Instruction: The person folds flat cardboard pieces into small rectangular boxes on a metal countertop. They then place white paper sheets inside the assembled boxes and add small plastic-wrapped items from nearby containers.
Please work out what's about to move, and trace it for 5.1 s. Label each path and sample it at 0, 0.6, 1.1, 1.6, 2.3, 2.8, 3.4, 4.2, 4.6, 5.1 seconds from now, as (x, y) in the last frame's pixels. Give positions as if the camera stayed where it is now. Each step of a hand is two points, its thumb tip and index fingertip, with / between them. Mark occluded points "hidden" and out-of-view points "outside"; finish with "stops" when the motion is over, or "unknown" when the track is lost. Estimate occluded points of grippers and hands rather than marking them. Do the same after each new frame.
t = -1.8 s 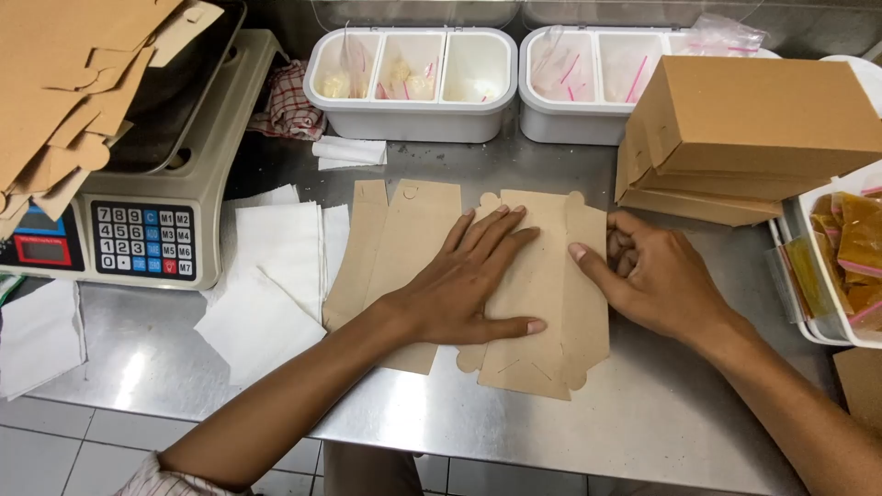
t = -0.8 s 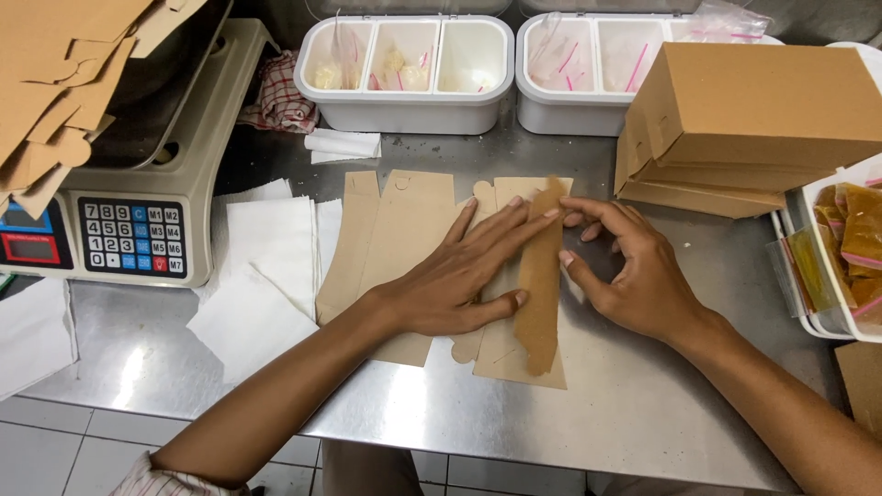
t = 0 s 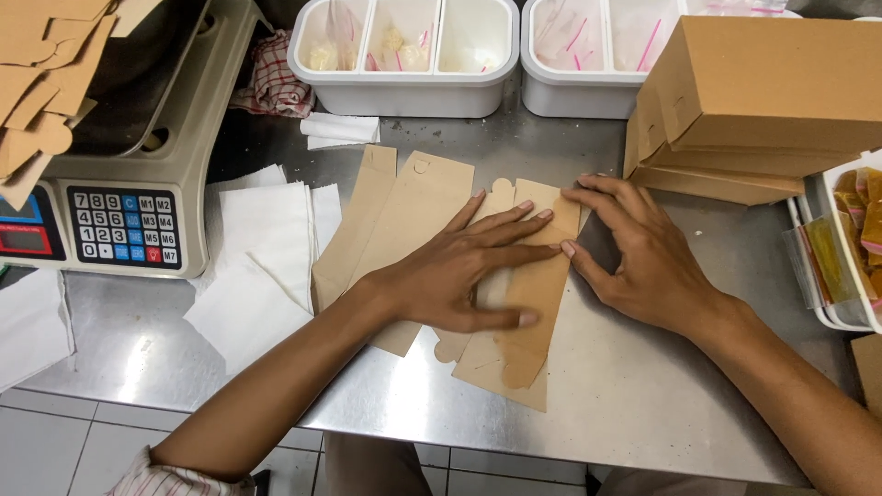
left hand: (536, 327)/(560, 255) (533, 288)/(553, 229) (532, 288)/(552, 231) (531, 288)/(552, 230) stops
right hand: (572, 248)/(565, 197) (536, 352)/(546, 196) (556, 272)/(556, 194) (560, 261)/(557, 196) (523, 363)/(532, 208) (537, 323)/(547, 199) (567, 252)/(571, 185) (558, 287)/(562, 197) (543, 340)/(555, 196) (546, 326)/(556, 197)

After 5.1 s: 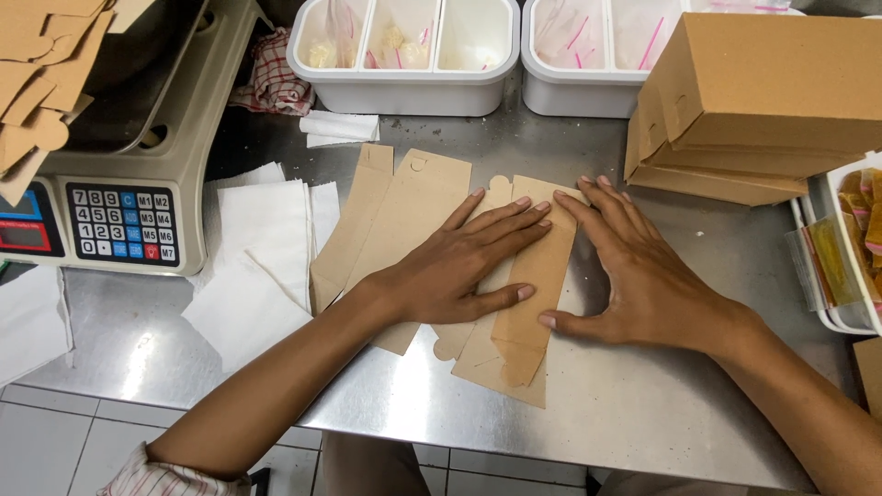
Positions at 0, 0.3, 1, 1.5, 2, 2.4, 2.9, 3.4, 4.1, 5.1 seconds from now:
right hand: (544, 326)/(556, 195) (557, 277)/(566, 192) (576, 233)/(574, 197) (544, 304)/(559, 197) (536, 357)/(551, 198) (541, 332)/(555, 197) (572, 251)/(577, 184) (572, 237)/(581, 186) (539, 347)/(558, 194) (577, 241)/(585, 180)

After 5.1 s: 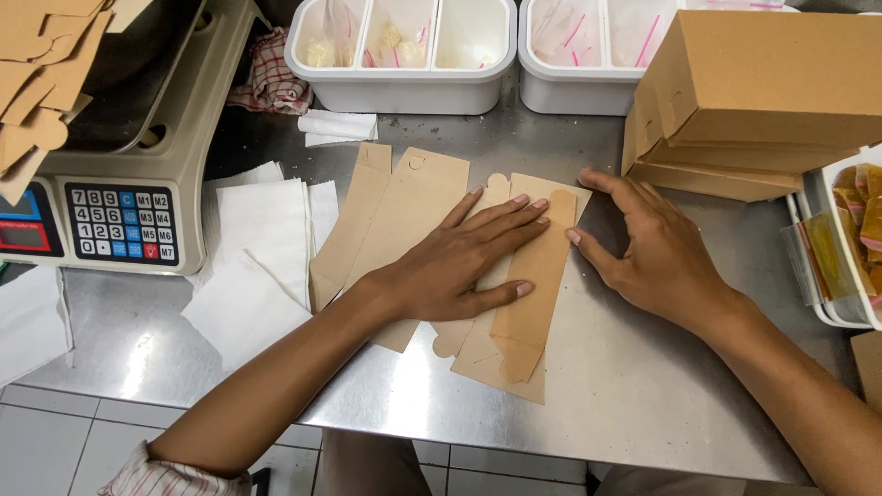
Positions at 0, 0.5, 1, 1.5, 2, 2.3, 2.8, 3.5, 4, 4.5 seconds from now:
flat brown cardboard box blank: (453, 271) (454, 270) (453, 271) (453, 270) (458, 274) (463, 271) (602, 241) (487, 300) (475, 281) (457, 267)
left hand: (530, 287)/(550, 219) (530, 288)/(550, 220) (530, 289)/(550, 221) (533, 287)/(530, 174) (534, 311)/(528, 174) (537, 297)/(534, 164) (257, 81)/(444, 92) (455, 162)/(462, 158) (529, 302)/(542, 213) (525, 313)/(555, 234)
right hand: (575, 237)/(582, 177) (557, 272)/(574, 183) (545, 323)/(558, 191) (537, 332)/(522, 217) (555, 329)/(517, 278) (607, 312)/(594, 310) (709, 237)/(853, 224) (585, 249)/(576, 252) (574, 239)/(601, 274) (564, 268)/(566, 267)

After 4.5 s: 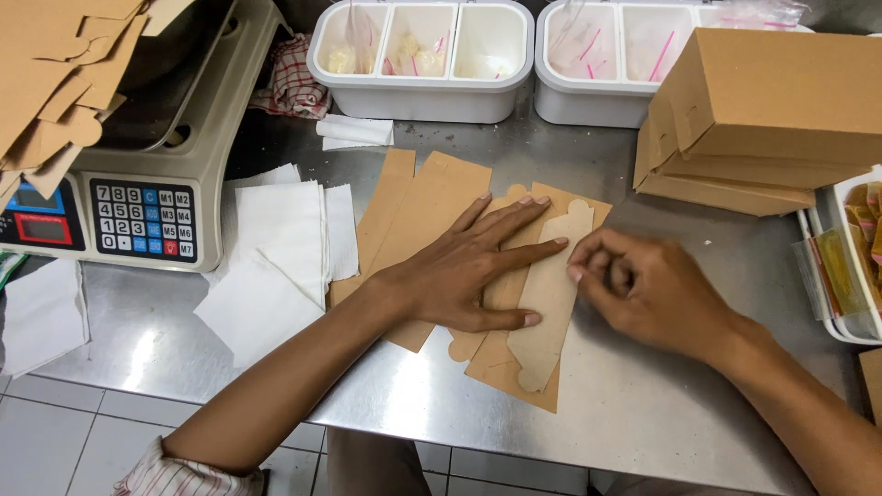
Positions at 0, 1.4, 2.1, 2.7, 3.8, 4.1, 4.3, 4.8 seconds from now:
right hand: (574, 278)/(576, 277) (560, 310)/(569, 203) (588, 254)/(588, 200) (550, 321)/(565, 206) (564, 297)/(576, 200) (580, 269)/(588, 193) (588, 256)/(591, 193) (564, 294)/(566, 208)

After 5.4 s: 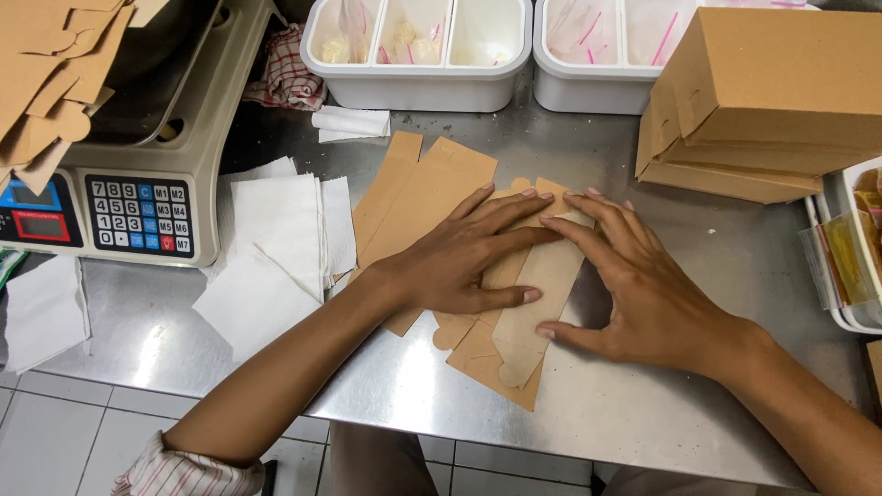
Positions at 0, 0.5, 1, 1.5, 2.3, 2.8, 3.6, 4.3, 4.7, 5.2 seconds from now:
left hand: (534, 297)/(561, 230) (535, 298)/(559, 232) (535, 298)/(562, 236) (534, 298)/(561, 235) (534, 297)/(559, 234) (535, 298)/(560, 231) (535, 296)/(562, 234) (536, 296)/(563, 234) (536, 288)/(545, 206) (513, 215)/(525, 152)
right hand: (542, 337)/(544, 222) (548, 321)/(545, 208) (577, 261)/(575, 190) (585, 251)/(582, 189) (544, 325)/(549, 200) (533, 355)/(534, 225) (588, 254)/(572, 195) (560, 291)/(564, 197) (537, 350)/(550, 206) (544, 361)/(533, 282)

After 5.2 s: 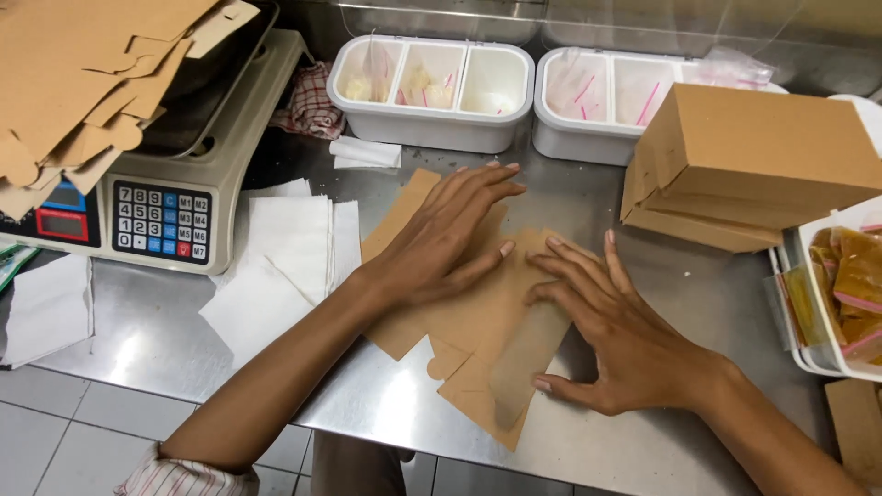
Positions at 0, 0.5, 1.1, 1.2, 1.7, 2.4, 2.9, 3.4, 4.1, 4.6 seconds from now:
flat brown cardboard box blank: (466, 303) (485, 291) (511, 219) (527, 237) (495, 254) (466, 272) (448, 282) stops
left hand: (511, 246)/(525, 192) (414, 147)/(418, 92) (410, 158)/(311, 59) (464, 175)/(441, 127) (531, 291)/(537, 210) (531, 283)/(534, 232) (531, 344)/(538, 235) (522, 358)/(536, 234) stops
right hand: (532, 385)/(526, 309) (617, 314)/(636, 345) (615, 282)/(607, 268) (606, 280)/(598, 255) (613, 272)/(619, 242) (595, 301)/(577, 287) (553, 338)/(535, 336) (535, 336)/(524, 290) (551, 366)/(523, 287) (550, 353)/(525, 293)

